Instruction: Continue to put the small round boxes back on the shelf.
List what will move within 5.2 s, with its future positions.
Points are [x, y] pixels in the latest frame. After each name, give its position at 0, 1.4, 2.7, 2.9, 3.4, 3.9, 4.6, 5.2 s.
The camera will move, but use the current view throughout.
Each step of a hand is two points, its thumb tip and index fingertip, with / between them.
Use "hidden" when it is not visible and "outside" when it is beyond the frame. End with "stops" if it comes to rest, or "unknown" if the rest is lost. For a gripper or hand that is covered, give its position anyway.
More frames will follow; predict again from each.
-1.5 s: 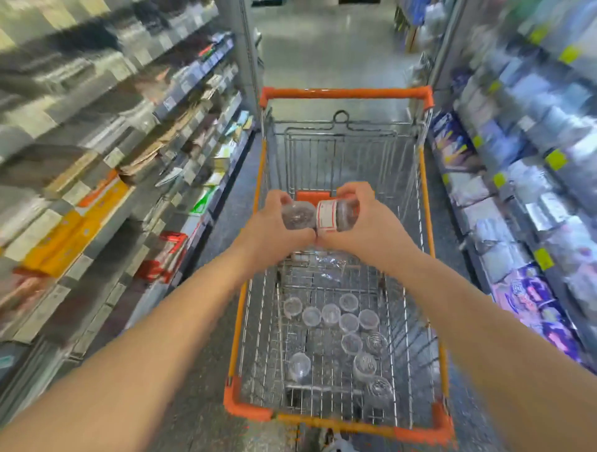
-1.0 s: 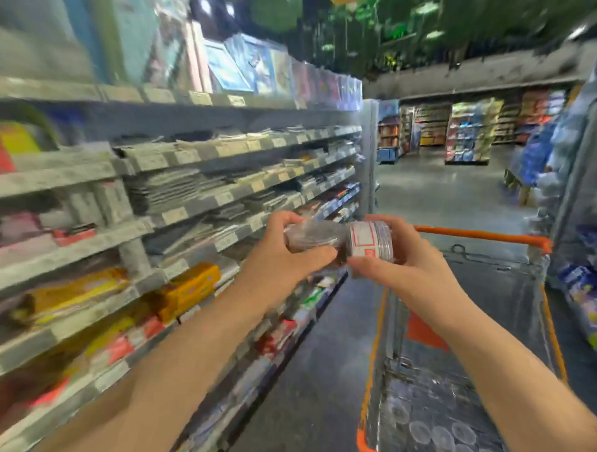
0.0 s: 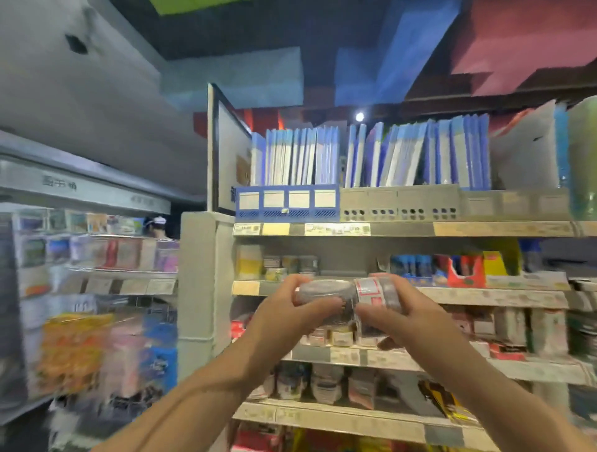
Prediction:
small round clear box of paper clips: [377, 296] [327, 267] hidden hidden [324, 269] stops
small round clear box of paper clips: [326, 299] [308, 253] [323, 255] [324, 258] [332, 253] [325, 258] stops
left hand: [344, 300]/[330, 284] [313, 250]/[305, 251] [329, 259]/[325, 251] [333, 260]/[322, 253] [313, 257]/[317, 251] [300, 265]/[316, 254] [300, 264]/[315, 253] [306, 262]/[315, 253]
right hand: [353, 305]/[360, 281] [325, 274]/[329, 268] [318, 252]/[317, 249] [319, 259]/[316, 256] [328, 255]/[327, 251] [319, 260]/[321, 260] [318, 266]/[319, 253] [320, 268]/[319, 251]

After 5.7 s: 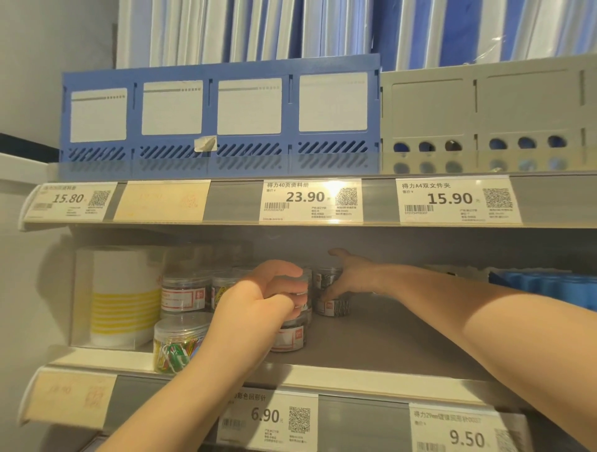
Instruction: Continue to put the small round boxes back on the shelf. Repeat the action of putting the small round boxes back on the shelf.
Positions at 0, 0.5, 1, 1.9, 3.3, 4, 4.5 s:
left hand: [283, 308]/[305, 280] [280, 308]/[304, 285] [299, 302]/[312, 284] unknown

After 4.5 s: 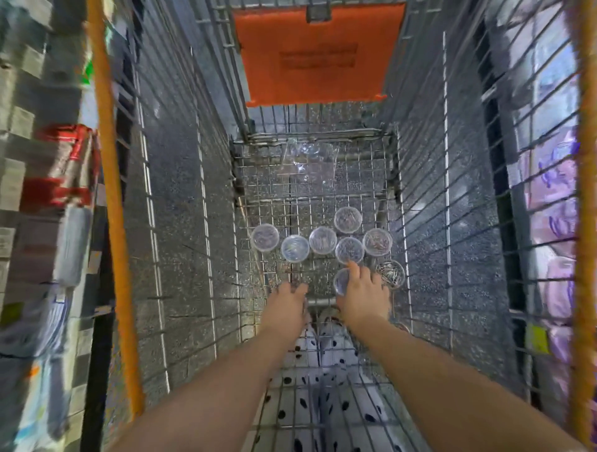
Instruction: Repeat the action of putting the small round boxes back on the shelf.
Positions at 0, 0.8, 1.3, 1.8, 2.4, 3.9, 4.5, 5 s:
small round clear box of paper clips: [348, 282] [551, 372] hidden hidden hidden hidden hidden hidden
left hand: [303, 313]/[303, 292] [407, 420]/[396, 357] unknown
right hand: [339, 290]/[353, 255] [486, 433]/[539, 251] unknown

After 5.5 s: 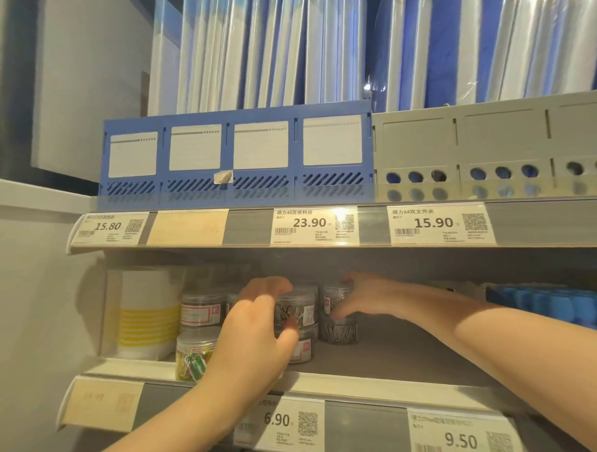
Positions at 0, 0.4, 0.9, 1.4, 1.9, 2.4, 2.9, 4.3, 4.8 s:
left hand: [292, 310]/[293, 278] [292, 309]/[294, 280] [291, 314]/[292, 280] [314, 324]/[308, 291] unknown
right hand: [329, 315]/[339, 278] [328, 317]/[334, 269] [330, 323]/[341, 274] [358, 318]/[356, 294] unknown

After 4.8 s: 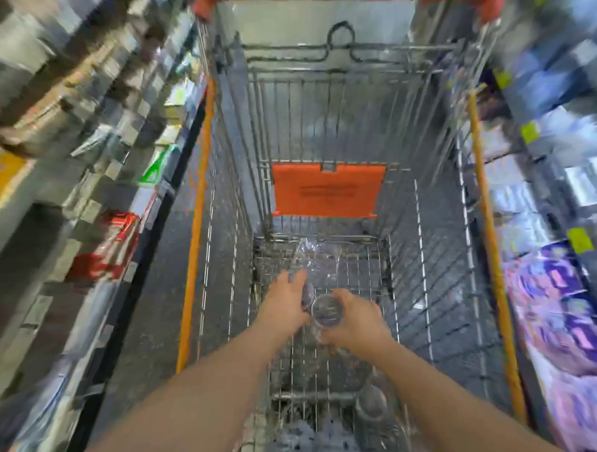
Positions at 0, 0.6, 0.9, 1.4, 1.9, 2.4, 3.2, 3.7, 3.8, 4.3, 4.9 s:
small round clear box of paper clips: [326, 310] outside hidden hidden hidden hidden hidden hidden hidden hidden hidden
small round clear box of paper clips: [302, 293] outside hidden hidden hidden hidden hidden hidden hidden hidden hidden
left hand: [310, 308]/[306, 274] outside/[374, 366] unknown
right hand: [317, 329]/[325, 299] outside unknown

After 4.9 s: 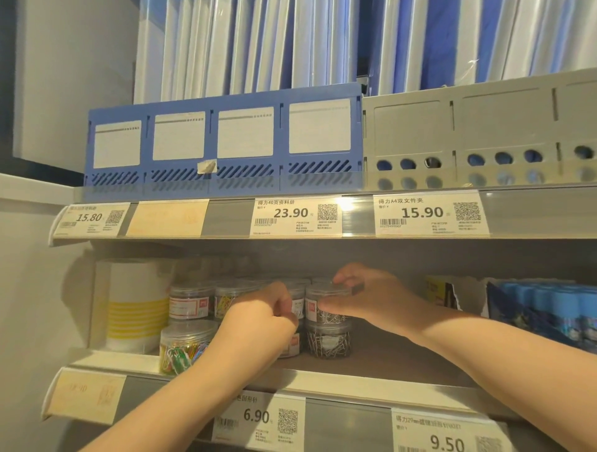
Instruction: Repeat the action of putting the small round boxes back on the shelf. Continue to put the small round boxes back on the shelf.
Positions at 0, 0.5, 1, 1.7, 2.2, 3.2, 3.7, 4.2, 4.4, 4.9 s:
small round clear box of paper clips: [327, 304] [327, 305] [367, 367] hidden hidden hidden hidden hidden hidden hidden
left hand: [283, 311]/[290, 315] [287, 306]/[296, 311] [355, 339]/[367, 345] unknown
right hand: [315, 301]/[327, 283] [316, 314]/[323, 282] [417, 363]/[406, 317] unknown

